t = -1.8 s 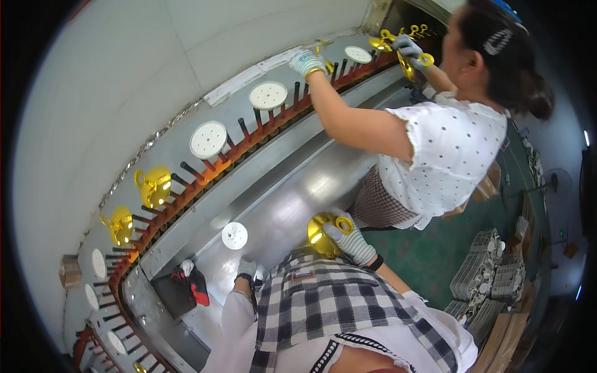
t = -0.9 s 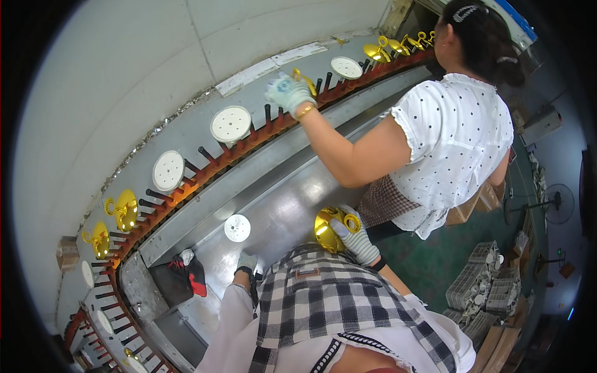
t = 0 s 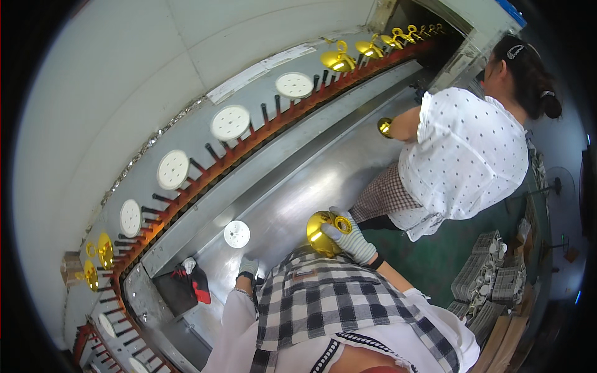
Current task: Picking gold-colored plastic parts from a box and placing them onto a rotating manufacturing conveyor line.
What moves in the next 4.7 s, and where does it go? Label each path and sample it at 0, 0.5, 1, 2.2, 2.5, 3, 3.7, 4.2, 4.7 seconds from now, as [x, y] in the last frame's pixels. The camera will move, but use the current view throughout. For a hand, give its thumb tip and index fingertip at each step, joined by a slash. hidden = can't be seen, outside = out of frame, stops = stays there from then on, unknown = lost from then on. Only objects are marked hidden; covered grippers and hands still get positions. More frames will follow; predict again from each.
left hand: [257, 259]/[247, 256] [260, 257]/[249, 252] [257, 258]/[246, 255] [259, 259]/[247, 255] [258, 259]/[246, 256] [259, 257]/[247, 253] [258, 260]/[246, 255] [258, 252]/[256, 255] [284, 216]/[281, 213]

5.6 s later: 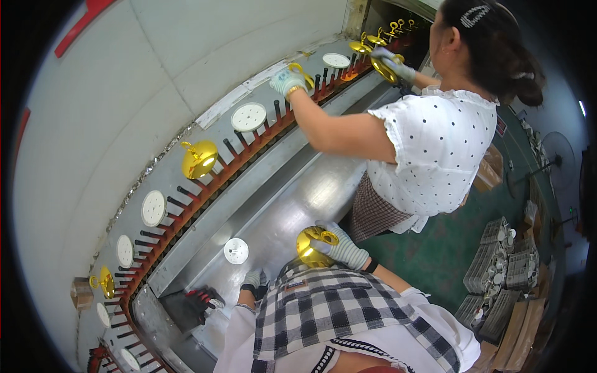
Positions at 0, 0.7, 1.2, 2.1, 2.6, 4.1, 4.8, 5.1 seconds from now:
gold plastic cap with ring: [316, 246] [318, 246] hidden hidden [320, 218] [308, 222] [306, 233] [306, 234]
left hand: [262, 266]/[266, 271] [264, 265]/[266, 270] [263, 266]/[263, 270] [263, 266]/[264, 270] [276, 223]/[280, 216] [288, 225]/[291, 209] [286, 228]/[295, 216] [286, 226]/[293, 216]

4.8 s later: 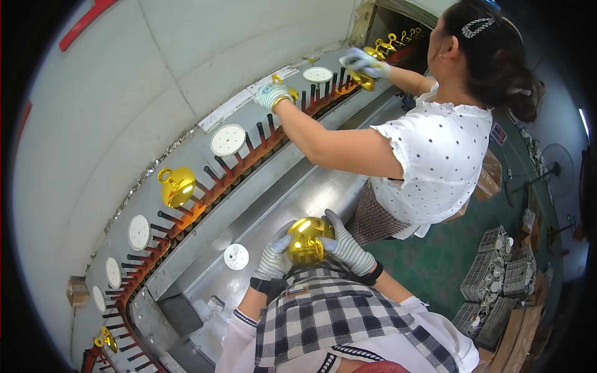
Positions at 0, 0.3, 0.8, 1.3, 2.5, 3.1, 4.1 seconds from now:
gold plastic cap with ring: [310, 241] [310, 242] [312, 241] [325, 242] [321, 242] [318, 248] [312, 255]
left hand: [291, 236]/[299, 224] [291, 233]/[298, 223] [299, 233]/[306, 222] [285, 230]/[281, 220] [265, 274]/[267, 271] [267, 278]/[267, 274] [263, 221]/[257, 207]
right hand: [318, 239]/[325, 214] [320, 241]/[326, 211] [312, 246]/[319, 215] [326, 233]/[330, 214] [321, 234]/[321, 219] [319, 240]/[319, 224] [313, 245]/[314, 229]

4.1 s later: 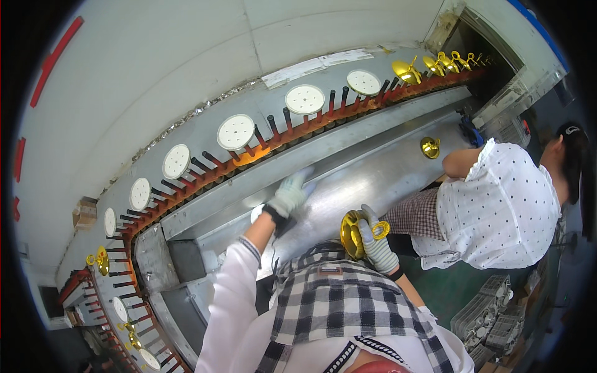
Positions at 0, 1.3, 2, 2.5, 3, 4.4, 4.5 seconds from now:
gold plastic cap with ring: [355, 234] [362, 241] [379, 224] [381, 221] [330, 258] [426, 173] [415, 178]
left hand: [312, 187]/[309, 172] [264, 139]/[250, 120] [277, 132]/[257, 107] [264, 149]/[252, 128] [269, 241]/[259, 228] [345, 198]/[338, 199] [337, 200]/[330, 200]
right hand: [361, 223]/[363, 209] [368, 229]/[369, 218] [384, 214]/[387, 201] [384, 213]/[386, 197] [339, 247]/[342, 232] [427, 166]/[419, 162] [420, 168]/[413, 164]

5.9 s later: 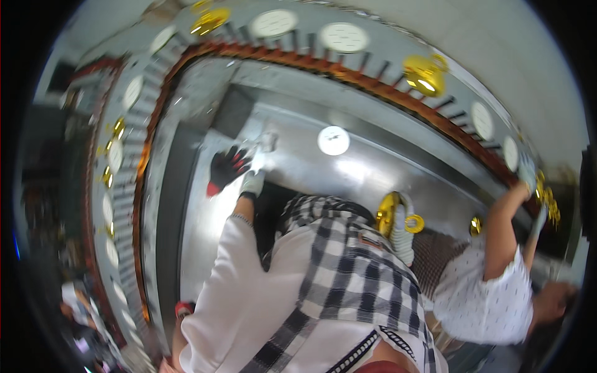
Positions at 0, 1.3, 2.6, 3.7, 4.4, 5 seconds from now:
gold plastic cap with ring: [389, 215] [444, 210] [487, 245] [491, 242] [499, 241] [504, 245]
black and red work glove: [227, 169] [290, 175] [457, 181] stops
small crumpled white rag: [268, 142] [268, 142] [422, 162] [428, 161] stops
left hand: [261, 170]/[254, 172] [295, 158]/[294, 155] [445, 187]/[445, 168] [431, 201]/[427, 184] [429, 198]/[421, 191] [452, 198]/[450, 188]
right hand: [400, 207]/[399, 196] [451, 207]/[453, 197] [494, 241]/[491, 233] [498, 239]/[496, 231] [503, 238]/[504, 230] [508, 243]/[508, 236]

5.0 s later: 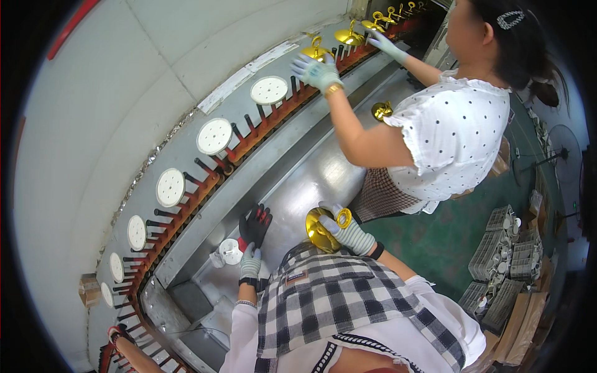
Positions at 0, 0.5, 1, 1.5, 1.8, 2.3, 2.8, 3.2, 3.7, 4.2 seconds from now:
gold plastic cap with ring: [323, 228] [313, 233] stops
left hand: [259, 251]/[253, 243] [262, 270]/[257, 266] [266, 271]/[259, 267] [266, 269]/[259, 264] stops
right hand: [321, 222]/[322, 206] [311, 224]/[311, 210] [307, 226]/[306, 211] stops

